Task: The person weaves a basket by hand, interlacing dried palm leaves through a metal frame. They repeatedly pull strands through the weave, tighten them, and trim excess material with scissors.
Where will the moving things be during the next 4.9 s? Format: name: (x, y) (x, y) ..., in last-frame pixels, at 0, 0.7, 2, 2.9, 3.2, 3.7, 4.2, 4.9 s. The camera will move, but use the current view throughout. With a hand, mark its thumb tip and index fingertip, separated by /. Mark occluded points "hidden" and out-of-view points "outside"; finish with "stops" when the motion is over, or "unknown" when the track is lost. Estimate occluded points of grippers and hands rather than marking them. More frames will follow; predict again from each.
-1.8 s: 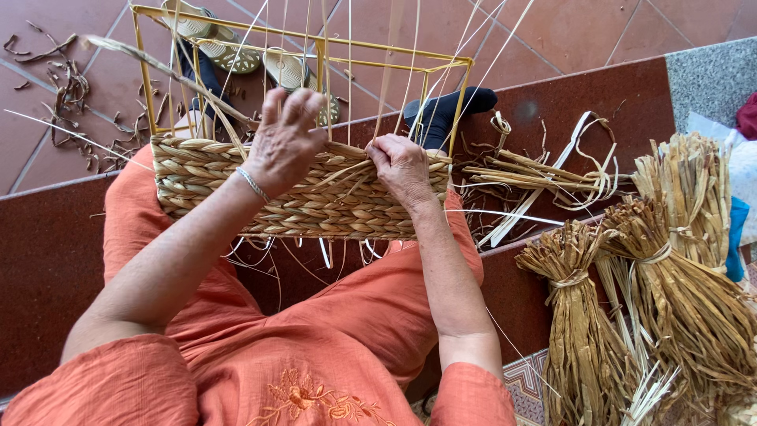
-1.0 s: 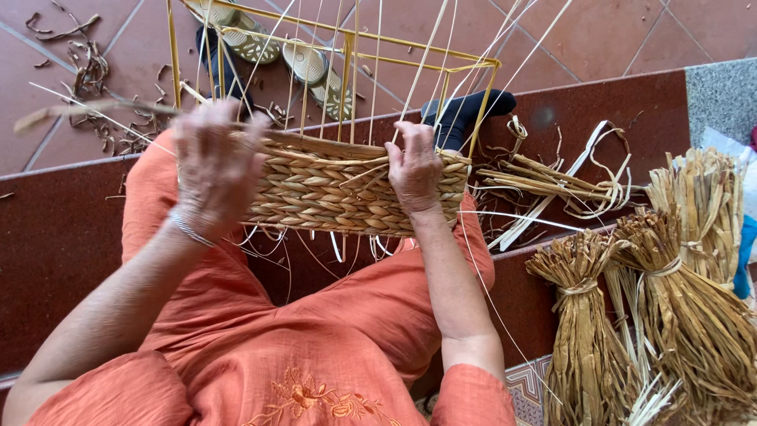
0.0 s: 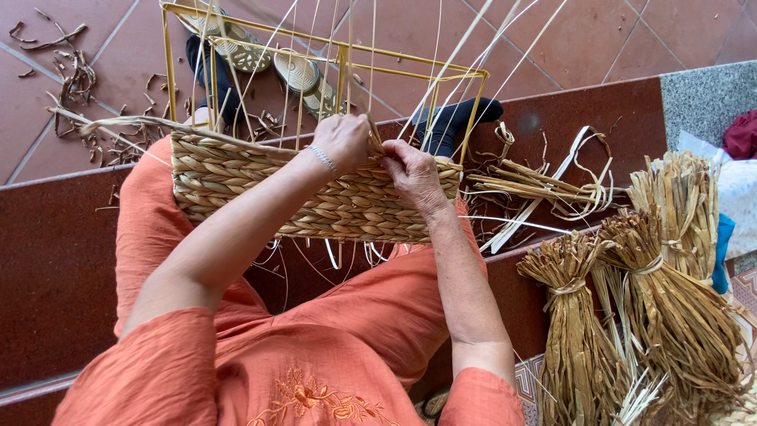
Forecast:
woven basket on yellow metal frame: (317, 163) (318, 166) (313, 164) (307, 159) (307, 159) (284, 161) (288, 152) (321, 209)
dried palm leaf strand: hidden hidden hidden hidden hidden (541, 193) (537, 195) (373, 251)
left hand: (361, 139)/(355, 128) (338, 167)/(335, 127) (201, 136)/(183, 144) (174, 124)/(165, 112) (175, 115)/(167, 105) (161, 127)/(184, 123) (155, 125)/(171, 125) (349, 248)/(363, 207)
right hand: (380, 158)/(378, 148) (369, 157)/(364, 153) (449, 159)/(454, 148) (484, 341)/(481, 337) (501, 301)/(500, 298) (496, 197)/(494, 190) (506, 205)/(503, 195) (385, 270)/(411, 269)

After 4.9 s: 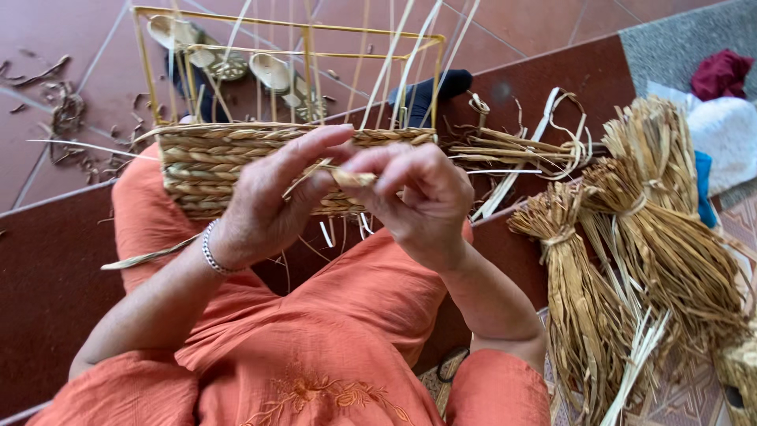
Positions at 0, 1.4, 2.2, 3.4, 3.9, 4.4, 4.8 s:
dried palm leaf strand: (349, 178) (214, 123) (283, 80) (233, 185) (168, 140) (167, 129) (198, 73)
left hand: (327, 179)/(333, 135) (343, 134)/(334, 133) (304, 123)/(308, 119) (284, 149)/(286, 146) (284, 167)/(268, 146) (247, 109)/(247, 107) (307, 126)/(309, 119)
right hand: (360, 189)/(384, 186) (346, 121)/(351, 113) (342, 130)/(338, 125) (327, 117)/(330, 123) (318, 111)/(314, 94) (312, 139)/(307, 129) (318, 115)/(320, 116)

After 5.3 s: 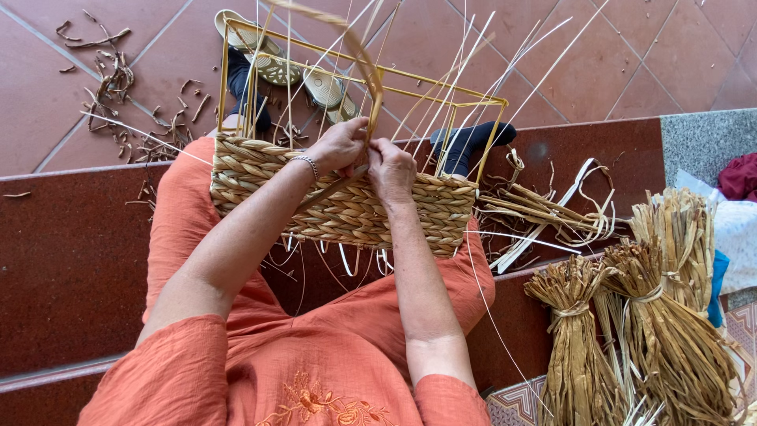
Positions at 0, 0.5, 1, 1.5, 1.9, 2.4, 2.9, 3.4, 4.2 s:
left hand: (363, 143)/(378, 119) (357, 142)/(354, 136) (335, 150)/(335, 148) (288, 136)/(293, 148) (259, 129)/(269, 152) (244, 184)/(224, 184) (255, 177)/(260, 154) (353, 138)/(349, 140) (292, 155)/(292, 152)
right hand: (366, 136)/(366, 134) (368, 151)/(374, 129) (382, 155)/(383, 135) (468, 181)/(479, 171) (464, 172)/(470, 163) (401, 166)/(400, 159) (354, 168)/(352, 158) (365, 156)/(357, 147) (344, 142)/(355, 117)

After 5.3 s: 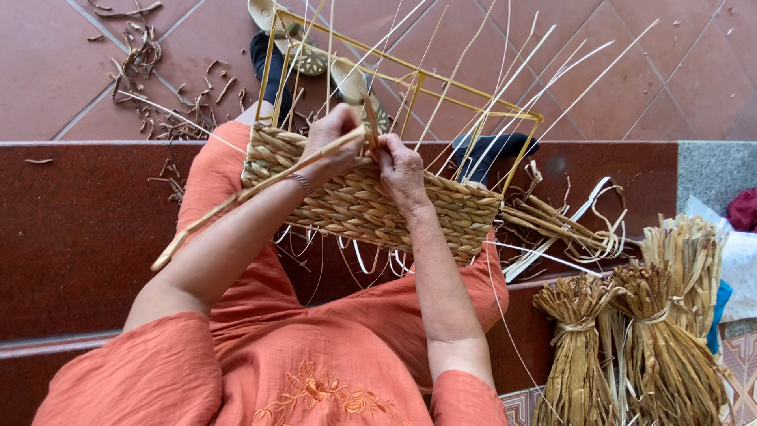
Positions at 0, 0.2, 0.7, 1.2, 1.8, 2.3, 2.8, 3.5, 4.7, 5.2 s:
left hand: (370, 119)/(362, 124) (332, 137)/(353, 153) (300, 154)/(302, 147) (297, 198)/(291, 186) (357, 136)/(350, 134) (337, 173)/(342, 156) (299, 147)/(287, 143) (249, 126)/(250, 127) (356, 158)/(356, 161) (409, 175)/(403, 176)
right hand: (372, 142)/(368, 141) (363, 143)/(363, 142) (360, 147)/(360, 150) (354, 138)/(351, 127) (367, 151)/(360, 142) (351, 137)/(346, 137) (346, 138)/(347, 140) (535, 259)/(536, 255) (436, 419)/(449, 424) (449, 419)/(460, 418)

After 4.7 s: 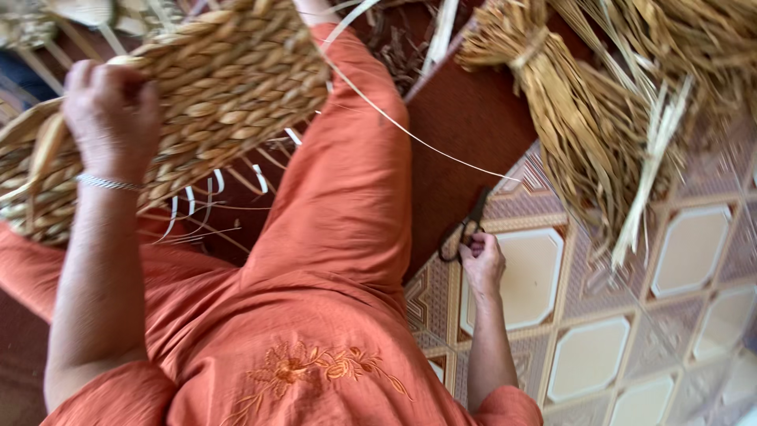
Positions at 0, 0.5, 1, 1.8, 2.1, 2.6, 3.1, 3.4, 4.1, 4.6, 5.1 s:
woven basket on yellow metal frame: (166, 89) (135, 96) (129, 99) (126, 107) (127, 105) (125, 104) (122, 99) (135, 107) (136, 104) (138, 98) (141, 98)
black metal scissors: (468, 228) (474, 227) (448, 114) (303, 46) (309, 49) (303, 44) (333, 28) (299, 25) (285, 14) (249, 42) (168, 53)
left hand: (134, 95)/(135, 98) (198, 58)/(193, 68) (287, 1)/outside outside outside outside (213, 10)/(224, 18) (247, 38)/(242, 29) (245, 37)/(247, 33) (216, 124)/(215, 122) (166, 89)/(161, 93)
right hand: (462, 245)/(477, 239) (474, 236)/(485, 227) (461, 198)/(449, 108) (297, 90)/(332, 38) (311, 79)/(334, 39) (292, 76)/(328, 39) (337, 100)/(356, 33) (334, 76)/(313, 10) (323, 58)/(299, 3) (297, 76)/(278, 26) (261, 87)/(204, 37)

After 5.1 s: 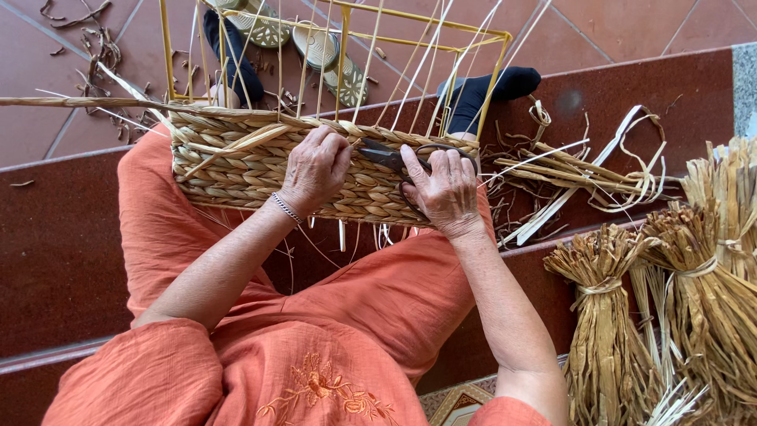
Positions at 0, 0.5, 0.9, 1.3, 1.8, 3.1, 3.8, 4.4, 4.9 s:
woven basket on yellow metal frame: (325, 142) (326, 141) (329, 144) (329, 144) (328, 145) (330, 147) (329, 144) (329, 137) (341, 139)
black metal scissors: (400, 161) (398, 168) (475, 201) (423, 209) (406, 199) (401, 190) (405, 197) (371, 207) (536, 291)
left hand: (348, 149)/(342, 149) (349, 155)/(344, 155) (298, 249)/(288, 249) (319, 191)/(319, 182) (348, 164)/(353, 157) (332, 166)/(336, 162) (276, 245)/(265, 246) (224, 174)/(200, 146) (212, 145)/(214, 146)
right hand: (405, 186)/(404, 144) (392, 182)/(402, 147) (449, 207)/(475, 180) (414, 226)/(435, 193) (408, 216)/(419, 181) (399, 206)/(415, 171) (399, 209)/(415, 175) (366, 225)/(378, 184) (518, 287)/(544, 279)

